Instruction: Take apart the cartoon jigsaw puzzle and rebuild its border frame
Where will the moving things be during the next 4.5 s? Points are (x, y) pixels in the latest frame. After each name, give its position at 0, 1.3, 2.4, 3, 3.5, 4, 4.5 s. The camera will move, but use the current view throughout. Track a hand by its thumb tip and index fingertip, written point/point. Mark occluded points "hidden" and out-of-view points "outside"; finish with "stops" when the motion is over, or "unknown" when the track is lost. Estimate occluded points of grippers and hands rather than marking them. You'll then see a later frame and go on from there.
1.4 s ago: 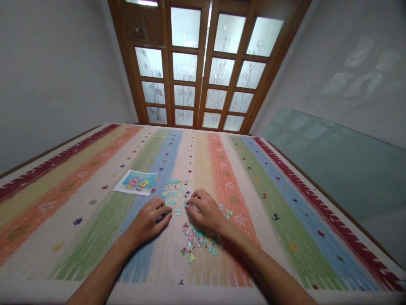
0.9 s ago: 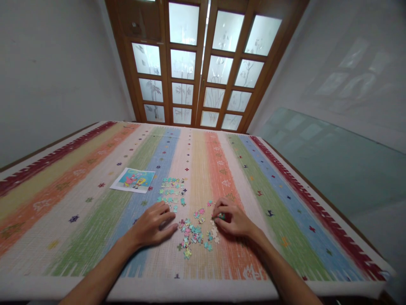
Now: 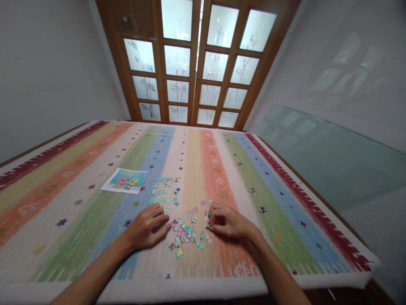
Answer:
left hand: (169, 223)/(169, 224) (183, 255)/(191, 240) (171, 235)/(178, 222) (171, 240)/(180, 227) (166, 235)/(177, 225) (171, 236)/(177, 223) (166, 236)/(177, 221)
right hand: (212, 227)/(214, 229) (203, 240)/(196, 240) (203, 240)/(197, 232) (206, 238)/(199, 234) (201, 242)/(194, 239) (202, 239)/(197, 239) (210, 234)/(203, 229)

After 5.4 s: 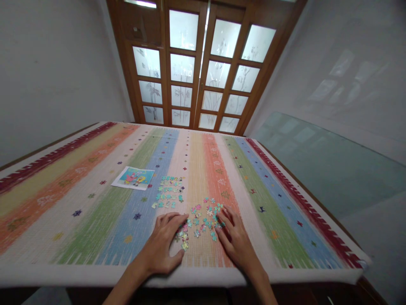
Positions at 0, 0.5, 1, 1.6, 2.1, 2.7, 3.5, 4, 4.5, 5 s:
left hand: (176, 249)/(188, 218) (171, 249)/(186, 218) (176, 239)/(187, 219) (181, 235)/(187, 222) (183, 241)/(191, 230) (185, 241)/(197, 228) (186, 238)/(196, 229) (186, 237)/(195, 226) stops
right hand: (219, 228)/(216, 215) (223, 227)/(218, 214) (221, 227)/(218, 214) (219, 229)/(217, 216) (217, 230)/(215, 217) (214, 235)/(207, 226) (210, 237)/(208, 218) (214, 233)/(213, 217) (216, 228)/(217, 215) (216, 229)/(213, 222)

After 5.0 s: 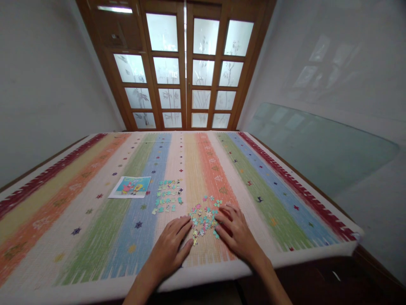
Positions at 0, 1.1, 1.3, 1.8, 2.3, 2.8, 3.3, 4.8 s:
left hand: (189, 239)/(195, 224) (183, 240)/(188, 227) (177, 238)/(182, 232) (181, 232)/(186, 228) (183, 233)/(187, 228) (183, 232)/(187, 230) (182, 233)/(187, 224) (188, 240)/(195, 233)
right hand: (218, 226)/(215, 219) (211, 218)/(206, 216) (218, 216)/(211, 213) (221, 225)/(217, 224) (221, 225)/(217, 223) (221, 225)/(216, 222) (221, 224)/(216, 222) (215, 230)/(213, 222)

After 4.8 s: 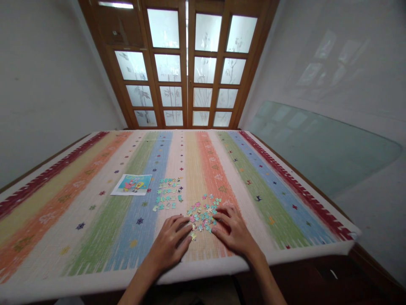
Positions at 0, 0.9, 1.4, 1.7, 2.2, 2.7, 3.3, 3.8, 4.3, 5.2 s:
left hand: (188, 236)/(195, 230) (187, 232)/(194, 220) stops
right hand: (214, 228)/(212, 219) (218, 219)/(213, 214) (216, 222)/(213, 214) (220, 222)/(211, 217) (219, 220)/(210, 217) (216, 221)/(211, 218) (212, 211)/(211, 214) (209, 197)/(209, 198) (207, 208)/(207, 208) (222, 202)/(218, 200)

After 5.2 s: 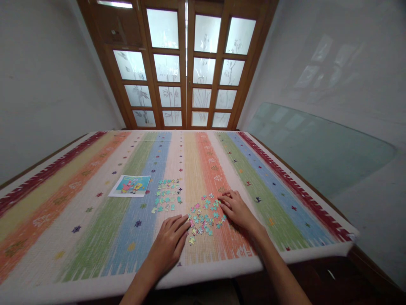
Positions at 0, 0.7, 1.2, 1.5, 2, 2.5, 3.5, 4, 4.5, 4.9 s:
right hand: (222, 203)/(217, 201) (223, 205)/(219, 205) (208, 219)/(202, 219) (211, 219)/(203, 220) (216, 218)/(209, 219) (215, 225)/(207, 231) (231, 212)/(225, 209) (226, 214)/(224, 211) (227, 211)/(223, 211) (220, 204)/(217, 206)

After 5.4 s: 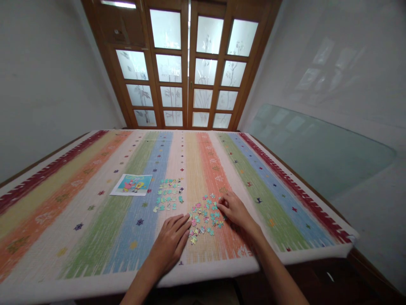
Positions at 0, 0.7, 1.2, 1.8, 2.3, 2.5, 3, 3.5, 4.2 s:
pale turquoise edge puzzle piece: (221, 202) (185, 206) (183, 207) stops
left hand: (187, 233)/(194, 223) (185, 232)/(194, 222) (186, 232)/(195, 222) (182, 229)/(191, 219) (179, 227)/(186, 214) (180, 226)/(187, 216) (182, 226)/(188, 216) (182, 227)/(188, 216) (179, 234)/(187, 221)
right hand: (220, 205)/(220, 207) (189, 206)/(187, 205) (184, 208)/(184, 210) (211, 193)/(209, 196) (227, 195)/(226, 199) (228, 196)/(226, 199) stops

